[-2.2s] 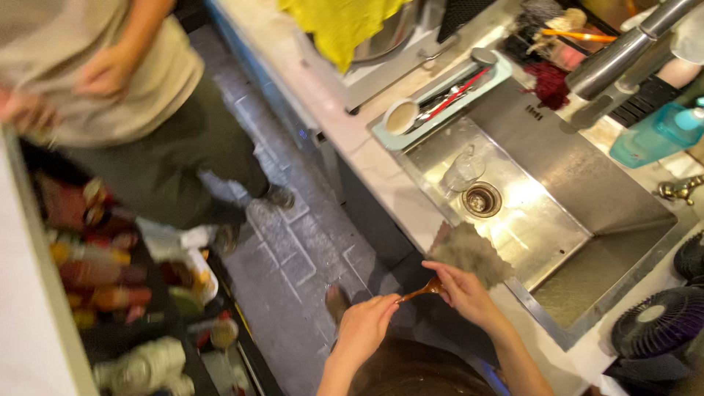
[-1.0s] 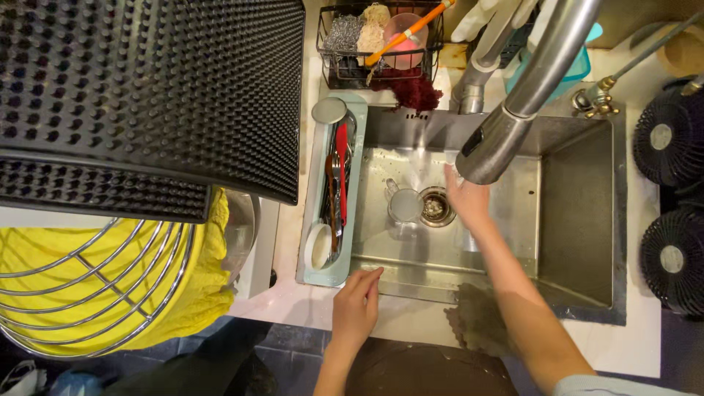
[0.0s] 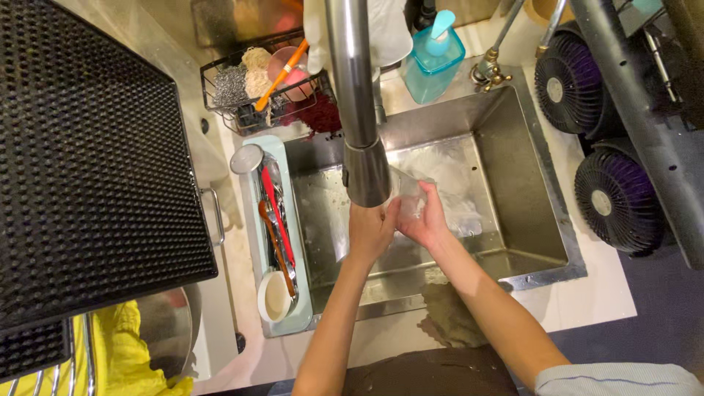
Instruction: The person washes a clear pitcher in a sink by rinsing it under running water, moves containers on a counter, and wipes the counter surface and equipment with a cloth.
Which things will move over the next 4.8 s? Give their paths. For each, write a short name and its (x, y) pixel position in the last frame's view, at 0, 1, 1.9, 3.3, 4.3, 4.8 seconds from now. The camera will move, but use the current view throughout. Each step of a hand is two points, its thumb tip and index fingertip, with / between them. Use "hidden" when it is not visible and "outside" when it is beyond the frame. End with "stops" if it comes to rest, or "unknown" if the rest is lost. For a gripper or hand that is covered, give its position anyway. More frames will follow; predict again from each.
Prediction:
clear pitcher with handle: (405, 198) (386, 192) (408, 188) (397, 204) (405, 204) (405, 203)
left hand: (398, 198)/(386, 173) (366, 198)/(365, 194) (377, 195)/(374, 204) (366, 195)/(362, 195) (378, 195)/(374, 187) (373, 192)/(366, 183)
right hand: (421, 178)/(395, 183) (412, 203)/(393, 208) (414, 190)/(413, 162) (414, 180)/(399, 186) (422, 178)/(396, 187) (428, 178)/(402, 172)

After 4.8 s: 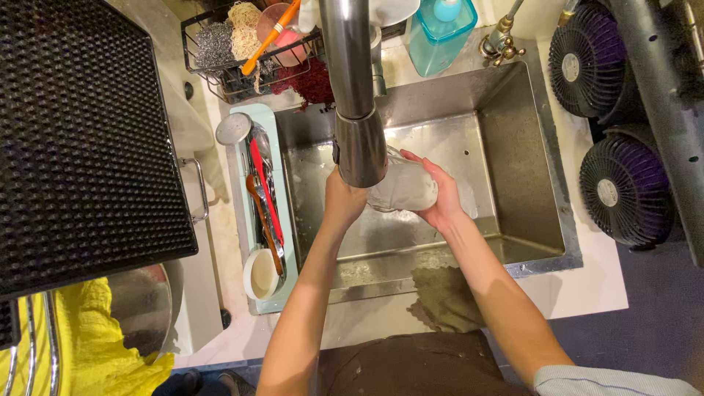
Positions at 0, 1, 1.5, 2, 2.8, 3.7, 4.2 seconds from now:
clear pitcher with handle: (401, 185) (400, 186) (399, 188) (402, 182) (406, 182) (401, 180) (387, 188)
left hand: (368, 171)/(360, 161) (366, 175)/(364, 172) (367, 172)/(367, 172) (363, 178)/(366, 186) (367, 180)/(364, 188) (373, 167)/(386, 166) (401, 207)/(396, 206)
right hand: (428, 159)/(400, 151) (425, 161)/(401, 149) (426, 165)/(403, 148) (434, 163)/(415, 142) (439, 167)/(425, 138) (426, 170)/(426, 141) (404, 163)/(379, 154)

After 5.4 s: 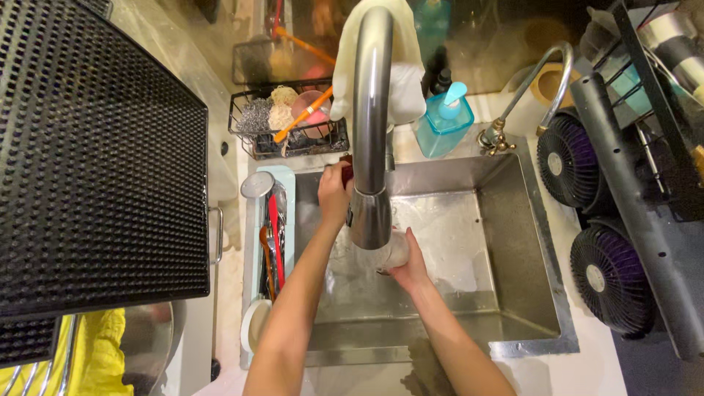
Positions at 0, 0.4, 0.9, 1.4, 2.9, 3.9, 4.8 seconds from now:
dark red scrubbing cloth: (345, 173) (389, 249) (391, 246) (396, 242) (390, 235) (389, 247) (390, 236)
left hand: (353, 179)/(347, 162) (383, 244)/(383, 239) (393, 261)/(401, 258) (390, 260)/(401, 253) (386, 248)/(396, 231) (389, 253)/(391, 237) (360, 229)/(383, 226)
right hand: (410, 231)/(391, 227) (403, 230)/(379, 233) (402, 228)/(391, 221) (416, 224)/(402, 218) (402, 225)/(390, 218) (402, 225)/(389, 222) (409, 229)/(394, 216)

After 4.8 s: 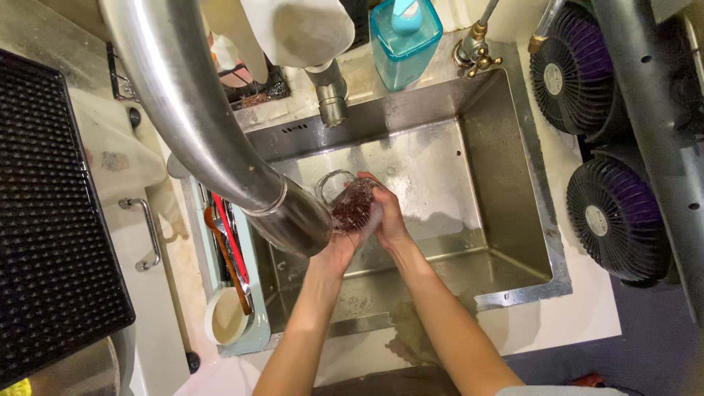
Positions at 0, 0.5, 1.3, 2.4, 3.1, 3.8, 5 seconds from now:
clear pitcher with handle: (355, 208) (352, 215) (370, 199) (420, 209) (322, 237) (361, 213) (350, 212)
dark red scrubbing cloth: (352, 206) (349, 215) (349, 203) (349, 233) (187, 48) (201, 76) (201, 76)
left hand: (317, 200)/(345, 190) (357, 206)/(364, 204) (332, 204)/(337, 196) (337, 213)/(344, 210) (213, 32)/(204, 31) (369, 225)/(369, 212) (350, 203)/(347, 185)
right hand: (376, 190)/(359, 174) (365, 190)/(349, 184) (392, 186)/(395, 161) (393, 229)/(485, 202) (340, 202)/(334, 209) (381, 195)/(355, 202) (373, 184)/(347, 180)

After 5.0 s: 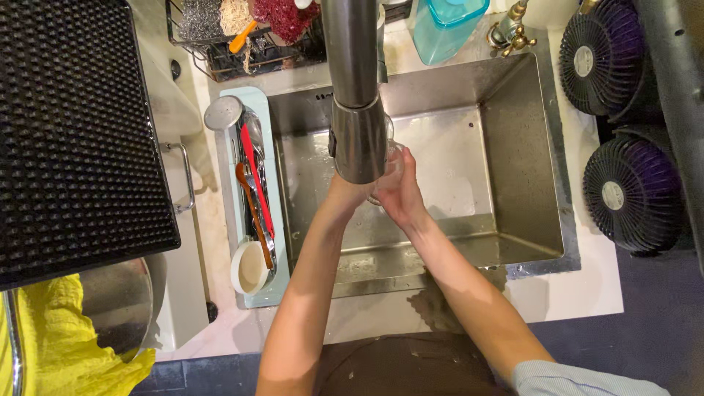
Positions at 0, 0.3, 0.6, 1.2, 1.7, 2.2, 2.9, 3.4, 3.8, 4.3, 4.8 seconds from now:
clear pitcher with handle: (383, 171) (386, 168) (385, 167) (388, 162) (392, 169) (388, 182) (371, 190) (374, 189) (383, 181) (383, 183) (389, 174)
left hand: (389, 155)/(386, 140) (387, 178)/(392, 170) (384, 201)/(399, 163) (403, 171)/(403, 140) (389, 178)/(389, 161) (388, 174)/(378, 174) (370, 177)/(361, 162) (379, 174)/(376, 160) (382, 174)/(373, 155) (378, 159)/(370, 154) (312, 164)/(329, 157)
right hand: (405, 148)/(379, 144) (409, 150)/(394, 136) (408, 149)/(392, 139) (410, 136)/(385, 133) (409, 137)/(382, 145) (407, 160)/(379, 163) (381, 170)/(379, 169) (356, 206)/(389, 145) (357, 198)/(404, 136) (358, 202)/(403, 142) (404, 177)/(419, 139)

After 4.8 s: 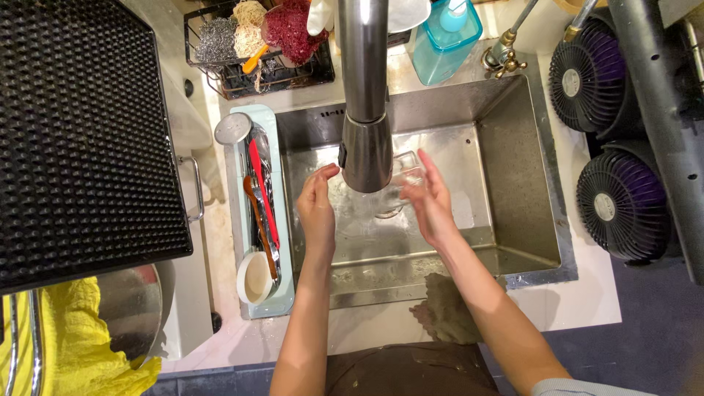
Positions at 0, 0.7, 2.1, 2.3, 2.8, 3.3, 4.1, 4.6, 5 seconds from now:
clear pitcher with handle: (391, 185) (378, 205) (397, 191) (394, 193) (398, 186) (392, 197) (354, 205) (346, 222) (349, 214)
left hand: (318, 174)/(334, 169) (378, 207)/(380, 200) (352, 194)/(349, 189) (342, 195)/(343, 188) (348, 196)/(357, 186) (350, 198)/(356, 184) (327, 217)/(325, 200) (315, 236)/(315, 219) (334, 229)/(325, 221)
right hand: (406, 188)/(419, 152) (404, 190)/(376, 186) (421, 178)/(382, 176) (420, 177)/(382, 175) (391, 218)/(419, 155) (381, 226)/(411, 158) (345, 240)/(359, 173) (347, 263)/(358, 180) (372, 236)/(381, 170)

